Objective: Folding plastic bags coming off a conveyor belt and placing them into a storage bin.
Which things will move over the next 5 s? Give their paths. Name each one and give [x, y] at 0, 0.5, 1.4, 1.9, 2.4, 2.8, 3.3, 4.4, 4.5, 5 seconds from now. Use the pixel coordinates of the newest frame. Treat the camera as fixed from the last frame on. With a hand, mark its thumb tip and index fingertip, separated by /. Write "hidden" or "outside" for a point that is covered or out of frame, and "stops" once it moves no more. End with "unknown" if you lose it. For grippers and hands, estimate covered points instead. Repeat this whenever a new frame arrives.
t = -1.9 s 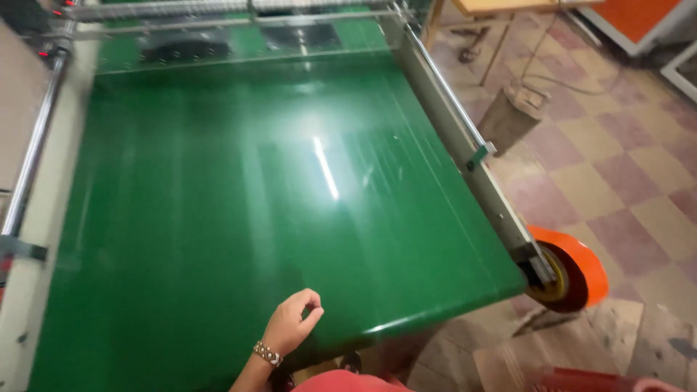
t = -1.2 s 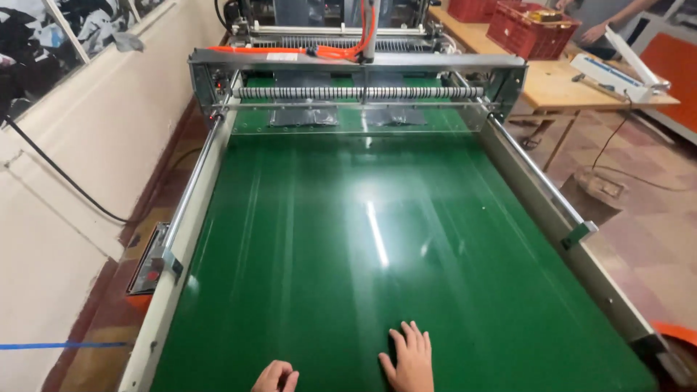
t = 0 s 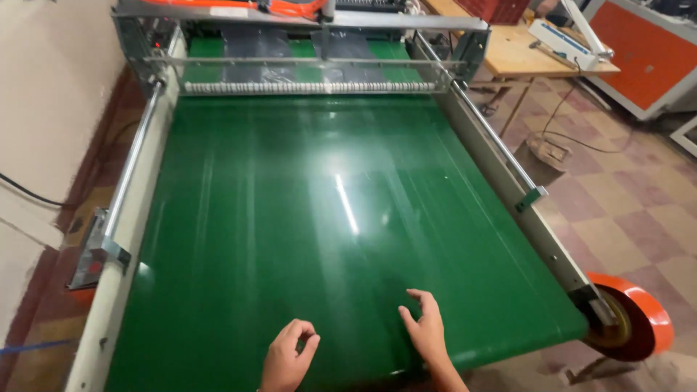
black plastic bag: [346, 52] [346, 52] [411, 225] [412, 225] [418, 265] [404, 255] [398, 254] [406, 275] stops
left hand: [315, 336]/[312, 339] [376, 343]/[372, 341] [442, 367]/[439, 322] [442, 345]/[429, 316] [393, 338]/[389, 332] [361, 223]/[350, 219] [357, 223]/[345, 217] [358, 264]/[345, 256] [362, 277]/[347, 258] [410, 293]/[394, 260]
right hand: [403, 308]/[409, 292] [462, 297]/[475, 283] [481, 306]/[511, 300] [498, 284]/[507, 268] [519, 328]/[502, 306] [445, 225]/[452, 222] [431, 221]/[437, 209] [465, 294]/[458, 289] [465, 293]/[458, 287] [406, 281]/[415, 251]

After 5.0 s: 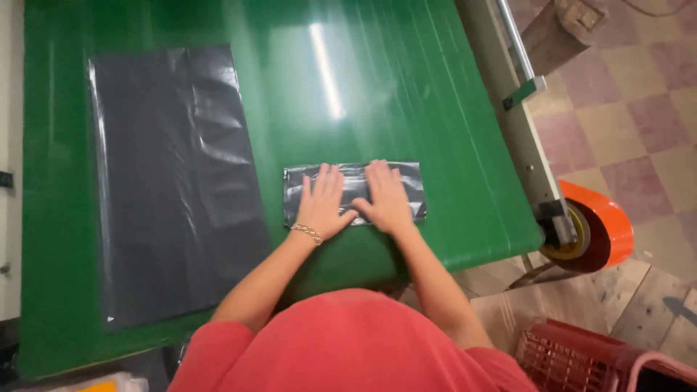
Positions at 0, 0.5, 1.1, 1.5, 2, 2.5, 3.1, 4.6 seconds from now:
black plastic bag: [354, 194] [359, 192] [386, 200] stops
black plastic bag: [180, 183] [180, 183] [180, 183] [180, 183] [176, 186] [170, 179] [181, 221] [208, 208]
left hand: [356, 210]/[342, 173] [324, 237]/[318, 233] [364, 187]/[349, 189] [324, 227]/[308, 205] [271, 290]/[247, 261] [236, 281]/[220, 259] [114, 320]/[114, 315] [89, 173]/[164, 178]
right hand: [354, 196]/[368, 162] [341, 238]/[335, 207] [402, 215]/[397, 214] [380, 233]/[376, 232] [277, 241]/[268, 229] [229, 265]/[228, 260] [276, 278]/[277, 278] [229, 176]/[221, 170]

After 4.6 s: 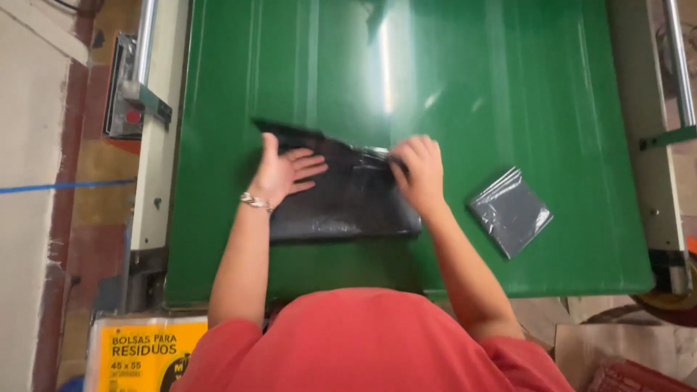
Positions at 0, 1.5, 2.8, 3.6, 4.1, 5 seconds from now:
black plastic bag: [343, 187] [389, 205] [502, 207] [533, 229] outside outside
left hand: [266, 133]/[316, 150] [357, 186]/[351, 214] [502, 186]/[492, 182] [596, 244]/[595, 234] [545, 239]/[549, 230] [550, 250]/[544, 245]
right hand: [392, 164]/[389, 157] [388, 253]/[377, 250] [526, 228]/[566, 216] [590, 254]/[604, 236] outside outside

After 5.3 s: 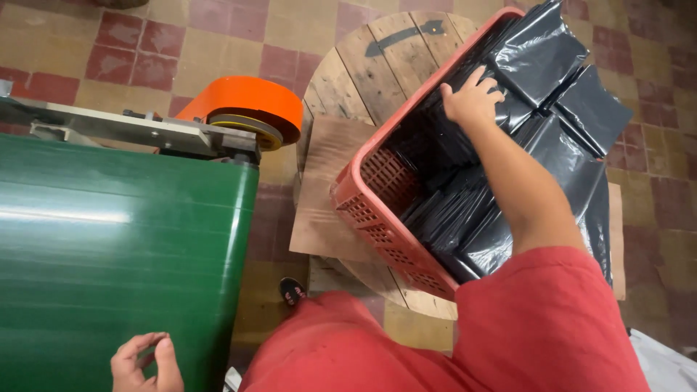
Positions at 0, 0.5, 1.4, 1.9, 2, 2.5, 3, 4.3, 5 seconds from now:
left hand: [162, 340]/[158, 336] [170, 349]/[167, 346] outside unknown
right hand: [442, 83]/[484, 69] [441, 82]/[480, 67] [427, 7]/outside outside/[86, 371] outside outside outside [129, 284]/[122, 252] [111, 326]/[102, 315]

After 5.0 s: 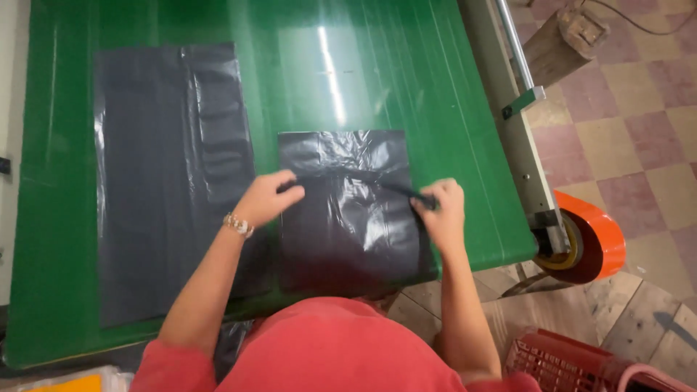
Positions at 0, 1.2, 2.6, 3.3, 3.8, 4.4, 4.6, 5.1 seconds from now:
black plastic bag: [351, 207] [339, 211] [347, 215] [374, 226] [380, 227] stops
black plastic bag: [174, 180] [174, 180] [174, 180] [174, 180] [174, 180] [156, 187] [159, 194] [154, 195]
left hand: [303, 194]/[298, 188] [263, 169]/[305, 178] [304, 258]/[298, 231] [346, 194]/[347, 218] [344, 230]/[332, 209] [256, 296]/[243, 267] [245, 272]/[243, 263] [136, 317]/[143, 302]
right hand: [413, 203]/[425, 197] [397, 196]/[392, 192] [388, 210]/[414, 182] [385, 257]/[380, 261] [385, 266]/[393, 265] [266, 270]/[253, 241] [262, 274]/[237, 247] [246, 274]/[243, 277]

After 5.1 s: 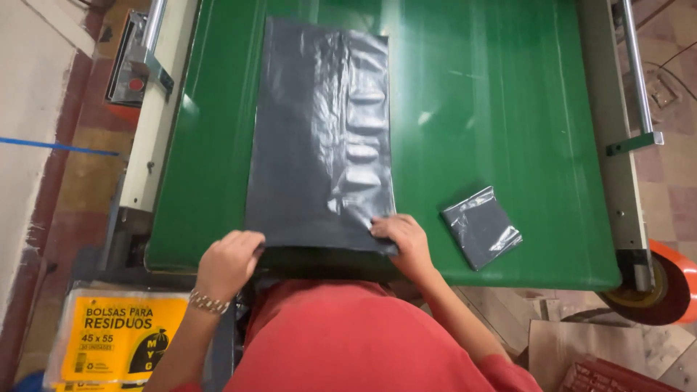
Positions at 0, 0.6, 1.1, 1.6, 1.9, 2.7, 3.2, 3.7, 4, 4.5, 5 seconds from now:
black plastic bag: [323, 142] [327, 151] [324, 148] [327, 149] [321, 163] [327, 170] [348, 181] [347, 181] [389, 197] [486, 221] [484, 228]
left hand: [255, 250]/[263, 239] [280, 98]/[274, 92] [283, 86]/[271, 72] [256, 104]/[295, 119] [244, 125]/[271, 132] [286, 211]/[286, 208] [317, 151]/[325, 181] [336, 164]/[318, 157] [385, 191]/[374, 178] [480, 197]/[464, 189] [480, 208]/[464, 192]
right hand: [375, 235]/[372, 237] [386, 118]/[390, 115] [373, 102]/[388, 84] [370, 118]/[374, 111] [380, 185]/[376, 183] [314, 218]/[302, 193] [357, 215]/[348, 212] [358, 196]/[355, 194] [399, 219]/[416, 204] [494, 239]/[530, 226] [492, 245]/[530, 227]

